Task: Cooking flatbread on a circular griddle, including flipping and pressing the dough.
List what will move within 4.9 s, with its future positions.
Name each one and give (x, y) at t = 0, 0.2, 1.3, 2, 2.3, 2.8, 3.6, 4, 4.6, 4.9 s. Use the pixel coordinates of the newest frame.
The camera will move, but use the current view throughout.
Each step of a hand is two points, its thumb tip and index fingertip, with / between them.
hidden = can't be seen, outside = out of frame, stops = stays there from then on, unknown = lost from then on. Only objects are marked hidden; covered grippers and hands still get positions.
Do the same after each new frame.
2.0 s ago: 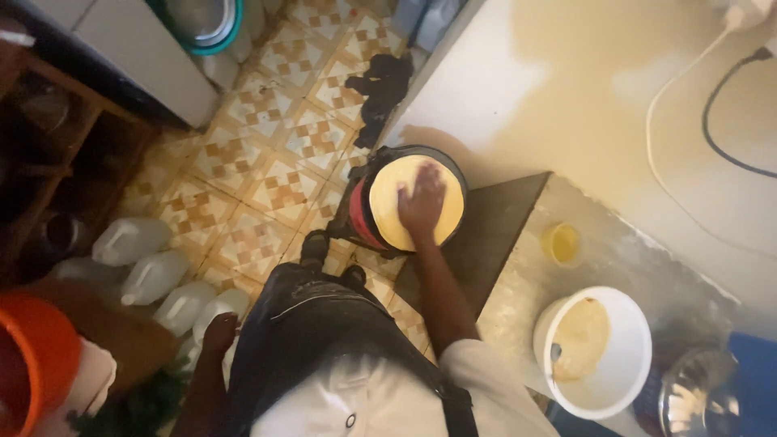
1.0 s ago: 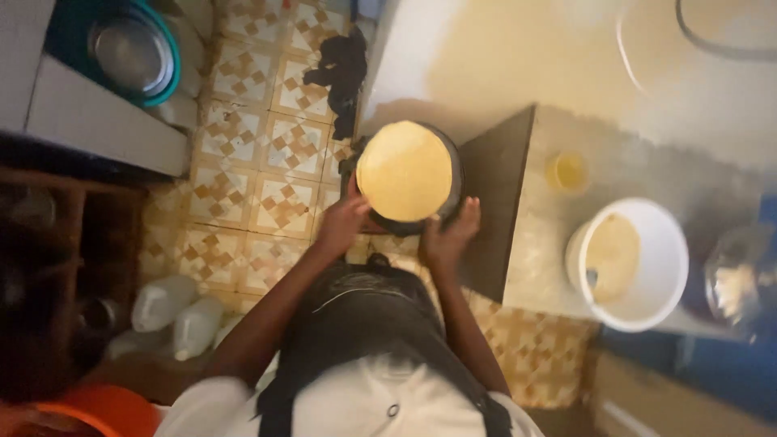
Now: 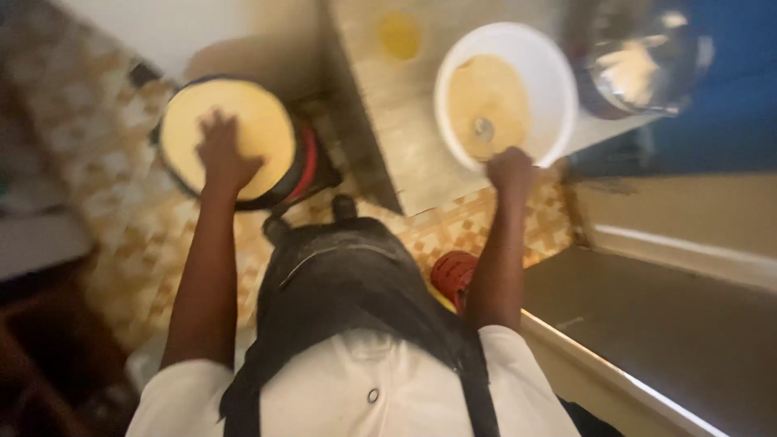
metal spoon: (486, 135) (494, 110) (219, 175) (297, 167) (303, 140) (208, 173) (301, 135) (300, 130) (241, 163) (204, 182)
pale round flatbread: (228, 137) (225, 144) (176, 162) (214, 150) (215, 151) (176, 172) (223, 145) (232, 146) (196, 155) (173, 176)
left hand: (262, 162)/(232, 121) (254, 165)/(212, 129) (167, 180)/(185, 160) (237, 176)/(197, 143) (252, 177)/(206, 135) (168, 188)/(186, 163) (239, 158)/(222, 127) (240, 162)/(237, 123) (174, 155)/(190, 134) (152, 198)/(168, 160)
right hand: (496, 161)/(502, 165) (494, 143)/(493, 149) (242, 206)/(254, 207) (321, 176)/(315, 173) (327, 146)/(331, 152) (233, 202)/(251, 196) (322, 148)/(321, 144) (321, 141)/(318, 138) (244, 172)/(241, 165) (236, 209)/(252, 206)

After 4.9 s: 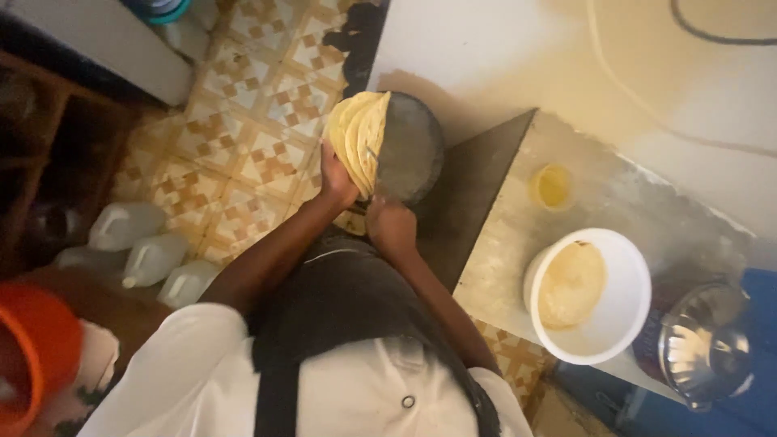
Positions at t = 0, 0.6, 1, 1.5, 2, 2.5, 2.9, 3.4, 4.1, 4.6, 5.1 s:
metal spoon: (373, 164) (458, 207) (472, 196) (450, 192) (412, 176) (371, 159) (438, 190) (414, 188) (376, 183) (436, 198) (417, 198)
pale round flatbread: (352, 140) (392, 139) (382, 140) (389, 140) (381, 138) (348, 128) (366, 130) (302, 118) (253, 143) (259, 145) (313, 146)
yellowish round flatbread: hidden hidden hidden hidden hidden hidden (418, 153) (381, 143) hidden hidden hidden
brown-spotted flatbread: (370, 141) hidden hidden hidden hidden (363, 137) hidden hidden (383, 145) stops
left hand: (321, 137)/(352, 124) (399, 177)/(420, 135) (407, 174)/(398, 127) (401, 172)/(404, 131) (378, 129)/(382, 122) (333, 141)/(353, 141) (367, 130)/(374, 131) (264, 108)/(293, 97) (215, 144)/(241, 127) (221, 141)/(246, 127) (282, 130)/(308, 126)
right hand: (373, 199)/(378, 204) (455, 237)/(454, 223) (471, 229)/(467, 216) (453, 221)/(449, 209) (409, 173)/(399, 165) (371, 204)/(378, 180) (444, 199)/(437, 195) (418, 157)/(425, 171) (382, 203)/(388, 221) (438, 223)/(429, 227) (417, 212)/(408, 212)

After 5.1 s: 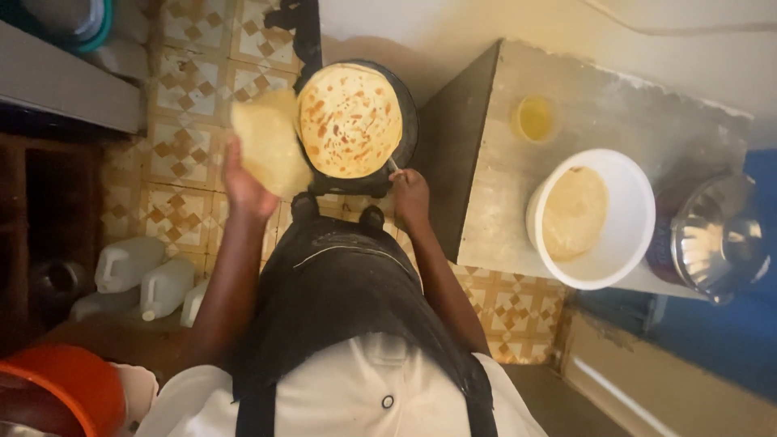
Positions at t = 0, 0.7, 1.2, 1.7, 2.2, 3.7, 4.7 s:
metal spoon: (395, 166) hidden hidden (402, 153) (384, 162) hidden (455, 194)
pale round flatbread: (270, 143) (262, 143) (209, 143) (217, 149) (266, 135) (260, 131) (354, 114)
brown-spotted flatbread: (350, 121) (349, 124) (389, 83) (335, 124) (341, 124) (343, 121) (396, 125)
left hand: (231, 136)/(259, 124) (219, 140)/(246, 120) (159, 149)/(185, 122) (168, 151)/(193, 127) (234, 121)/(260, 110) (224, 115)/(250, 104) (351, 95)/(362, 99)
right hand: (398, 180)/(390, 182) (392, 150)/(392, 166) (408, 134)/(407, 150) (410, 179)/(404, 184) (389, 165)/(379, 172) (376, 151)/(385, 165) (453, 220)/(444, 227)

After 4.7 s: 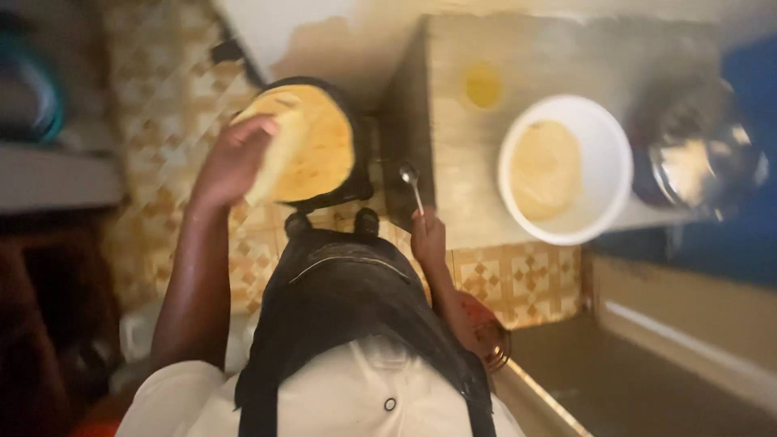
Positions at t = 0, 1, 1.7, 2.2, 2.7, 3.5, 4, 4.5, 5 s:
metal spoon: (414, 187) (467, 223) (375, 172) (388, 181) (372, 183) (335, 188) (331, 196) (356, 156) (378, 165)
pale round flatbread: (274, 146) (290, 137) (302, 146) (312, 153) (306, 140) (294, 140) (300, 149) stops
left hand: (265, 128)/(277, 128) (372, 179)/(372, 168) (291, 149)/(273, 119) (289, 125)/(278, 111) (283, 119)/(274, 100) (303, 206)/(302, 178) (305, 196)/(313, 182) (314, 210)/(289, 191) (313, 154)/(293, 126)
right hand: (418, 214)/(413, 222) (472, 251)/(464, 257) (390, 196)/(383, 201) (402, 206)/(393, 211) (384, 199)/(383, 217) (340, 192)/(333, 197) (343, 207)/(333, 209) (370, 184)/(369, 159) (394, 204)/(390, 187)

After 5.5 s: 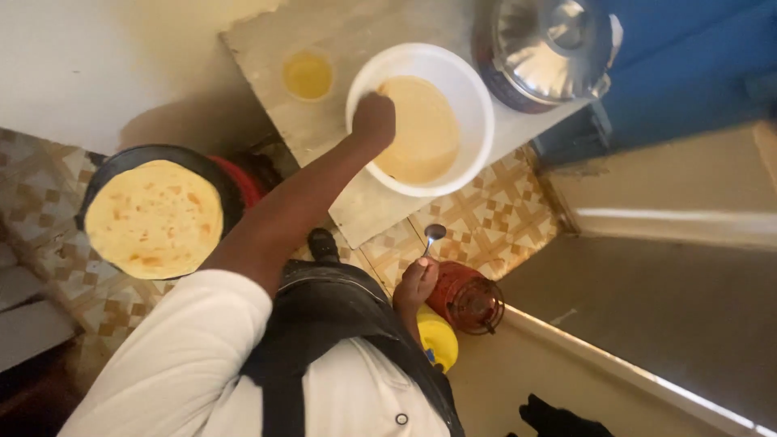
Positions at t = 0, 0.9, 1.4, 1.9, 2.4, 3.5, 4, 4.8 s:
metal spoon: (432, 239) (463, 227) (357, 204) (242, 178) hidden (312, 82) (225, 132) (209, 213)
uncooked flatbread round: (416, 129) (419, 132) (413, 144) (190, 257) (139, 231) (131, 230) (139, 233) (134, 238)
left hand: (383, 116)/(379, 117) (392, 122)/(389, 109) (392, 145)/(403, 120) (146, 266)/(145, 250) (90, 245)/(89, 242) (176, 242)/(153, 213) (175, 250)/(165, 226) (139, 245)/(135, 228)
right hand: (423, 262)/(411, 274) (453, 247)/(433, 259) (441, 182)/(455, 192) (235, 229)/(257, 221) (176, 199)/(190, 201) (341, 105)/(334, 100) (264, 143)/(259, 136) (221, 209)/(217, 202)

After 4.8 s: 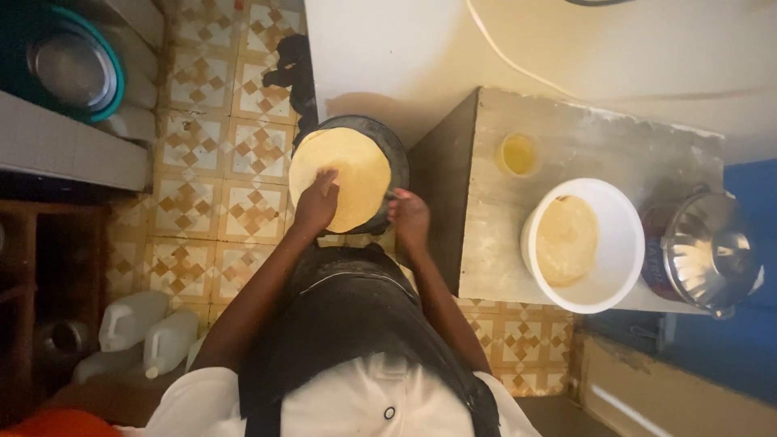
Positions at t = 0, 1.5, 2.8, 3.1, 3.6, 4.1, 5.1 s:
metal spoon: (390, 195) (430, 203) (381, 231) (412, 203) (417, 194) (423, 183) (483, 194)
uncooked flatbread round: (340, 178) (349, 166) (352, 170) (353, 159) (347, 167) stops
left hand: (335, 185)/(335, 170) (357, 190)/(372, 162) (347, 201)/(350, 158) (354, 175)/(364, 162) (371, 170)/(369, 163) (352, 188)/(354, 150) (363, 200)/(350, 151)
right hand: (403, 200)/(398, 192) (458, 221)/(447, 212) (405, 228)/(403, 224) (430, 208)/(426, 204) (389, 213)/(382, 205) (446, 193)/(436, 195) (503, 227)/(493, 219)

